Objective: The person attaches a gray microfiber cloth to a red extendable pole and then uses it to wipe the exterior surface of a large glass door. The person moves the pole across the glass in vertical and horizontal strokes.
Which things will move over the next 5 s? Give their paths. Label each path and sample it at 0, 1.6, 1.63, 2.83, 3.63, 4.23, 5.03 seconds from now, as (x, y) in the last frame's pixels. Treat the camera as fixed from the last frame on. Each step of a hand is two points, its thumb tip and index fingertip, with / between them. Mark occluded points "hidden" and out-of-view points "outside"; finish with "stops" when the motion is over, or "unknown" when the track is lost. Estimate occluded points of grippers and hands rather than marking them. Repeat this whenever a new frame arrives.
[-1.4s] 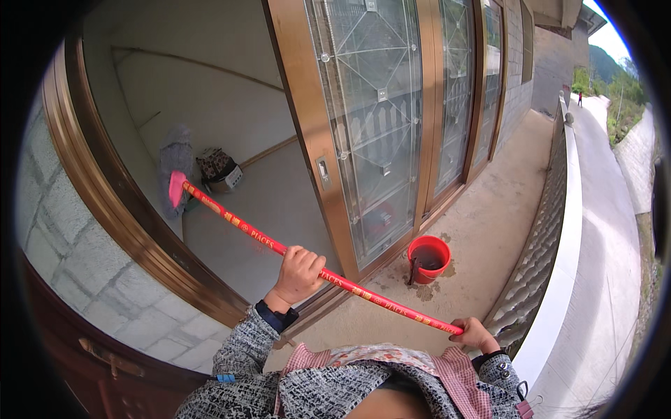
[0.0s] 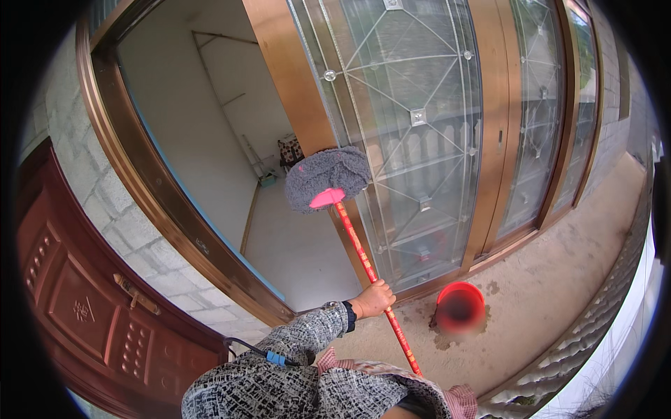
red pole mop with gray microfiber head: (367, 267) (444, 152) (448, 158) (491, 44) (485, 214) (508, 107) (508, 212)
left hand: (387, 305)/(384, 302) (457, 191)/(458, 187) (460, 195)/(460, 191) (479, 21)/(486, 17) (494, 251)/(494, 248) (508, 97)/(510, 96) (532, 242)/(534, 238)
right hand: (418, 395)/(420, 395) (462, 311)/(463, 314) (463, 314)/(464, 317) (501, 225)/(501, 229) (466, 377)/(467, 378) (500, 282)/(500, 283) (507, 370)/(508, 369)

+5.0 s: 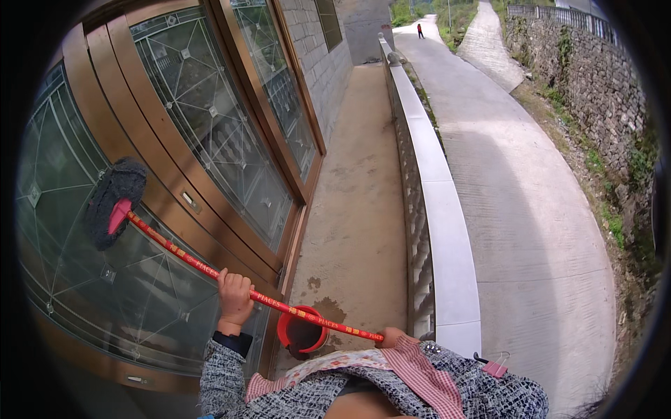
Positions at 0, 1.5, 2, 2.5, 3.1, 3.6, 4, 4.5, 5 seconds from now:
red pole mop with gray microfiber head: (220, 278) outside outside outside outside (193, 401) (183, 351) (177, 348) (159, 358)
left hand: (252, 287)/(248, 285) (321, 379)/(318, 371) (320, 381)/(316, 374) (316, 390)/(313, 383) (320, 394)/(316, 386) (316, 394)/(317, 389) (303, 379)/(305, 376) (300, 376)/(302, 373) (243, 371)/(246, 369)
right hand: (375, 346)/(377, 341) (424, 308)/(425, 306) (423, 308)/(425, 307) (424, 308)/(426, 308) (427, 299)/(429, 299) (428, 297)/(430, 297) (429, 297)/(431, 296) (428, 299)/(429, 291) (325, 362)/(313, 349)

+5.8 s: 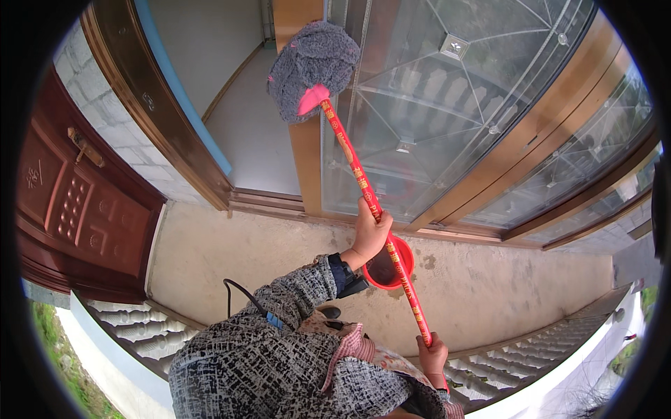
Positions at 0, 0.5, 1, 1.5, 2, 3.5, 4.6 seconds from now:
red pole mop with gray microfiber head: (370, 199) (389, 212) (389, 214) (389, 231) (396, 218) (248, 197) (436, 29)
left hand: (386, 212)/(374, 201) (399, 213)/(390, 206) (399, 212)/(391, 207) (376, 217)/(377, 223) (378, 200)/(381, 206) (260, 208)/(261, 209) (478, 112)/(467, 96)
right hand: (418, 338)/(425, 342) (455, 338)/(465, 343) (459, 331)/(468, 336) (510, 331)/(518, 313) unknown

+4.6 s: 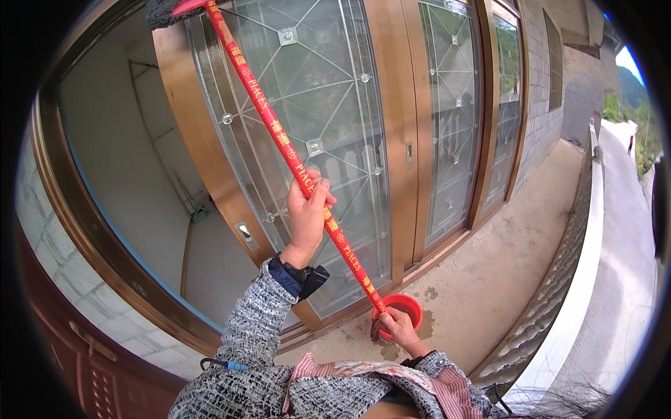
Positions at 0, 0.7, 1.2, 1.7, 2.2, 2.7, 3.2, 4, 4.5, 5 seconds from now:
red pole mop with gray microfiber head: (290, 155) (384, 193) (399, 136) (419, 78) (436, 47) outside outside outside (480, 13) (460, 24)
left hand: (321, 178)/(315, 176) (398, 215)/(386, 210) (406, 141)/(396, 138) (424, 83)/(419, 81) (446, 69)/(428, 61) (351, 211)/(336, 205) (313, 307)/(305, 307) (343, 275)/(338, 269) (390, 31)/outside outside
right hand: (381, 314)/(378, 321) (411, 341)/(404, 352) (426, 290)/(417, 305) (453, 207)/(448, 218) (472, 182)/(471, 169) (459, 48)/(457, 29) outside (420, 55)/(411, 24) (510, 104)/(504, 75) (514, 117)/(498, 85)

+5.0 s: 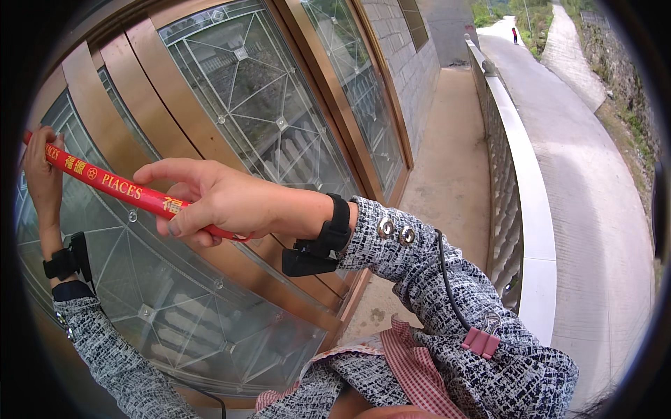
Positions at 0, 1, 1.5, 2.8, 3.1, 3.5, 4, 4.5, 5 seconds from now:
red pole mop with gray microfiber head: (65, 162) (283, 21) (213, 61) (188, 115) (239, 108) (241, 66) (276, 45) (335, 29) (342, 38)
left hand: (57, 135)/(50, 134) (278, 27)/(277, 24) (233, 96)/(229, 91) (240, 142)/(235, 143) (292, 146)/(291, 146) (297, 96)/(296, 96) (299, 72)/(300, 70) (339, 45)/(338, 44) (354, 56)/(353, 56)
right hand: (175, 230)/(146, 180) (348, 94)/(336, 79) (298, 197)/(285, 170) (331, 215)/(315, 199) (362, 224)/(349, 209) (362, 185)/(348, 172) (366, 137)/(350, 130) (376, 101)/(370, 94) (386, 112)/(382, 101)

